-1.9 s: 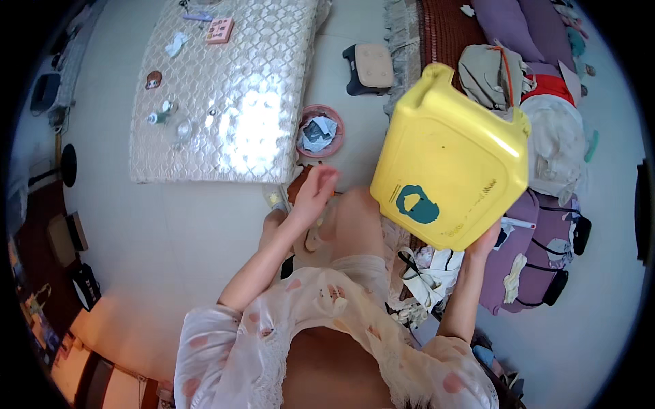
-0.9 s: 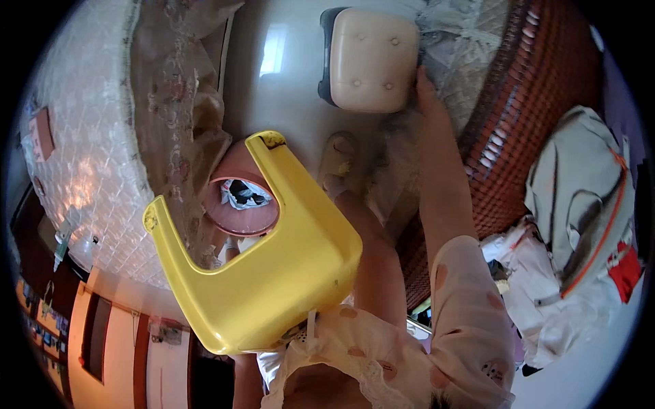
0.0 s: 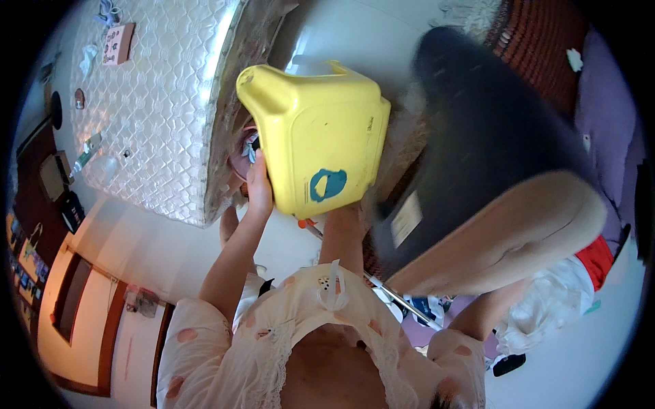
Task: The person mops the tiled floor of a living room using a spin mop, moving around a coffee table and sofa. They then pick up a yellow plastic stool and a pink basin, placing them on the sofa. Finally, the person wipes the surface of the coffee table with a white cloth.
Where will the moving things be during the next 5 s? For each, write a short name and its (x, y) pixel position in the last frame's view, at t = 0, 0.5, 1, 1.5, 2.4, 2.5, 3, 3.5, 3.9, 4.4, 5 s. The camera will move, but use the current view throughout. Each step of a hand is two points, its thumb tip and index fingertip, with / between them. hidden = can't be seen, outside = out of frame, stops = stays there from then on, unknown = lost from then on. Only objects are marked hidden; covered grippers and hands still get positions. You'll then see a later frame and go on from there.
yellow plastic stool: (319, 143) (326, 78) (307, 85) (304, 123) (391, 89) (380, 78) (330, 58) (283, 45) (279, 43) (366, 79) (344, 61)
navy stool with beige cushioned top: (486, 184) (391, 191) (379, 184) (389, 126) (329, 90) (316, 87) (287, 75) (264, 67) (262, 66) (304, 89) (343, 186)
cream quilted tablecloth: (154, 112) (154, 112) (154, 112) (154, 112) (166, 85) (165, 89) (164, 92) (173, 99) (170, 95) (171, 90) (152, 84)
left hand: (257, 152)/(277, 151) (304, 158)/(329, 165) (295, 160)/(319, 165) (296, 90)/(288, 80) (167, 49)/(155, 53) (167, 49)/(153, 56) (160, 55)/(150, 64) (163, 52)/(152, 62) (163, 51)/(153, 61) (163, 50)/(152, 65) (258, 160)/(269, 151)
right hand: (546, 194)/(533, 178) (454, 204)/(444, 192) (450, 195)/(438, 184) (433, 162)/(418, 154) (386, 101)/(367, 97) (374, 93)/(356, 91) (329, 60)/(314, 67) (285, 51)/(270, 58) (279, 49)/(266, 54) (357, 86)/(344, 86) (429, 212)/(414, 195)

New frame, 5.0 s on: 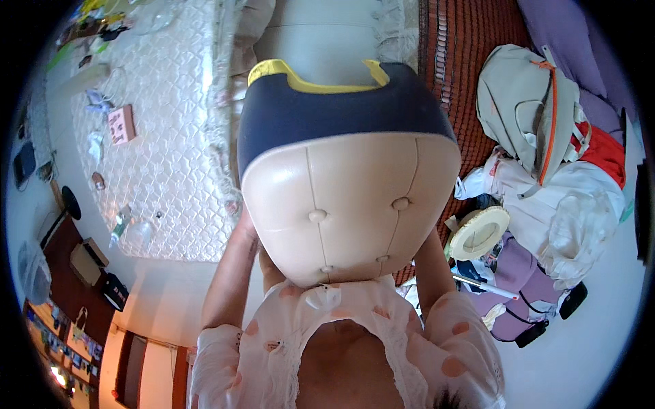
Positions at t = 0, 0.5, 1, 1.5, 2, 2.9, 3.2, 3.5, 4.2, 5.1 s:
yellow plastic stool: (307, 82) (282, 143) (293, 170) (252, 171) (228, 160) (302, 136) hidden hidden hidden hidden
navy stool with beige cushioned top: (348, 179) (334, 222) (331, 252) (325, 249) (336, 251) (364, 143) (351, 118) (313, 113) (255, 113) hidden
cream quilted tablecloth: (154, 138) (154, 138) (154, 138) (154, 138) (154, 138) (154, 138) (164, 139) (158, 156) (182, 144) (196, 177)
left hand: (271, 180)/(277, 171) (257, 247)/(273, 246) (229, 252)/(257, 246) (255, 253)/(272, 252) (239, 253)/(268, 244) (272, 134)/(266, 122) (251, 113)/(248, 110) (152, 139)/(149, 135) (172, 128)/(166, 134) (177, 115)/(168, 119)
right hand: (430, 175)/(414, 166) (402, 232)/(393, 215) (407, 244)/(392, 228) (399, 247)/(385, 235) (404, 246)/(394, 232) (407, 146)/(394, 142) (392, 120)/(379, 119) (358, 101)/(345, 106) (264, 89)/(254, 101) (301, 168)/(304, 160)

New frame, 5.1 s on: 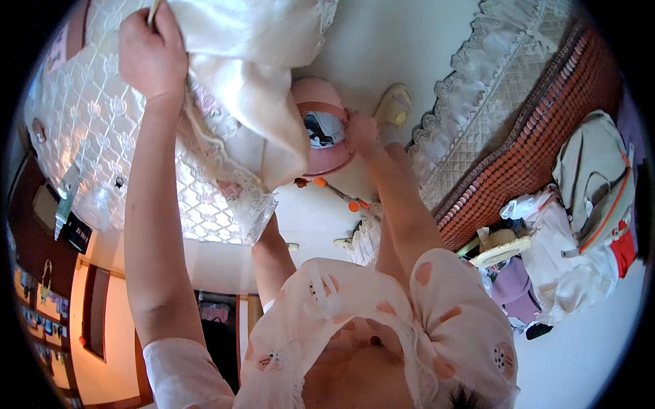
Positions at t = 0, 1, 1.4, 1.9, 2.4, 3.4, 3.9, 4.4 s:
pink waste bin: (322, 128) (393, 254) (251, 289) (172, 214) (188, 218) stops
cream quilted tablecloth: (184, 118) (171, 79) stops
left hand: (173, 1)/(151, 13) (333, 271)/(320, 266) (301, 283)/(291, 280) (285, 288)/(278, 286) (287, 286)/(277, 284) unknown
right hand: (343, 123)/(348, 112) (457, 276)/(473, 257) (266, 298)/(262, 283) (189, 186)/(197, 182) (253, 238)/(262, 238) unknown

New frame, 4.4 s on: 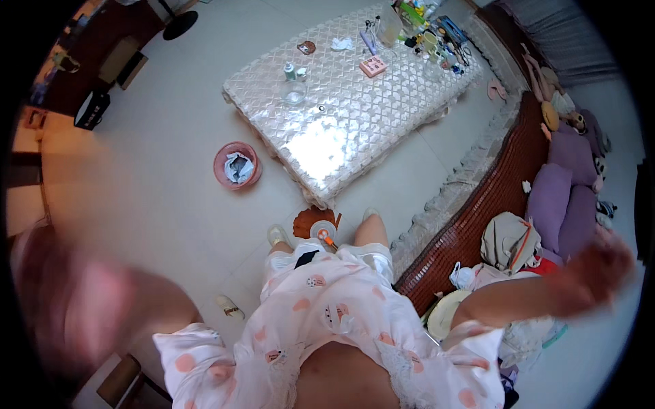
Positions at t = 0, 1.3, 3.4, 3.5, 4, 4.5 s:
clear glass ashtray: (295, 94) (297, 94) (271, 73) stops
small jar with pale lid: (302, 73) (299, 68) (301, 56) stops
white wiping cloth: (342, 44) (342, 44) (342, 44) (340, 40) (340, 55) (340, 71)
right hand: (609, 295)/(622, 247) (305, 85)/(300, 77) (341, 58)/(341, 50) (345, 49)/(344, 42) (339, 43)/(340, 41) (346, 84)/(344, 80)

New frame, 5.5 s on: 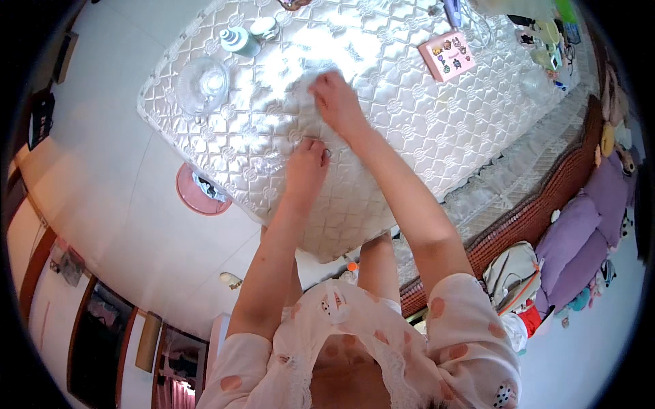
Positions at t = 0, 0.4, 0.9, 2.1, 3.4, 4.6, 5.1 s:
white wiping cloth: (315, 82) (370, 40) (287, 78) (477, 107) (439, 38) outside outside
small black ring: (327, 152) (266, 127) (262, 160) (292, 64) stops
left hand: (324, 152)/(319, 149) (262, 128)/(262, 129) (259, 158)/(259, 159) (399, 73)/(383, 49) (352, 82)/(347, 65) (367, 91)/(357, 70) (364, 92)/(352, 74)
right hand: (319, 94)/(313, 91) (372, 42)/(368, 37) (295, 91)/(290, 87) (474, 114)/(476, 110) (437, 46)/(436, 41) outside outside

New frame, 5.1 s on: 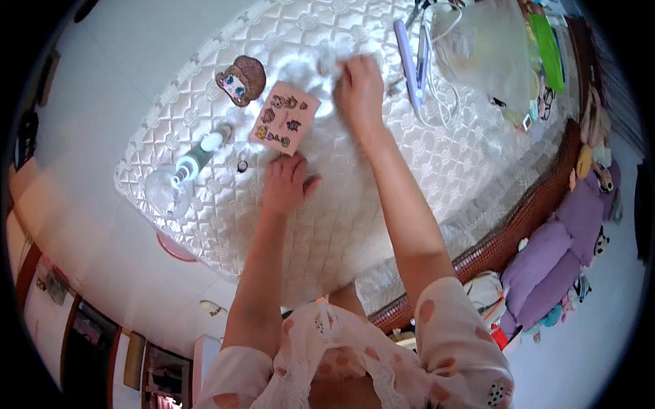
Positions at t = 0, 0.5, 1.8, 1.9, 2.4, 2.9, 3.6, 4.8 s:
white wiping cloth: (333, 61) hidden (432, 152) (431, 159) (427, 157) (426, 156) (430, 155) (394, 11)
lavender hair straightener: (412, 63) (412, 63) (412, 63) (412, 63) (415, 55) (342, 35) (340, 43) (340, 43)
left hand: (315, 179)/(304, 162) (322, 181)/(308, 164) (304, 169)/(298, 156) (304, 168)/(299, 156) (423, 85)/(392, 59) (353, 70)/(328, 68) (333, 163)/(329, 141) (341, 169)/(336, 148)
right hand: (348, 74)/(344, 66) outside (428, 155)/(433, 148) (420, 164)/(428, 156) (413, 163)/(423, 155) (415, 164)/(424, 156) (418, 165)/(426, 156) (397, 14)/(394, 12)

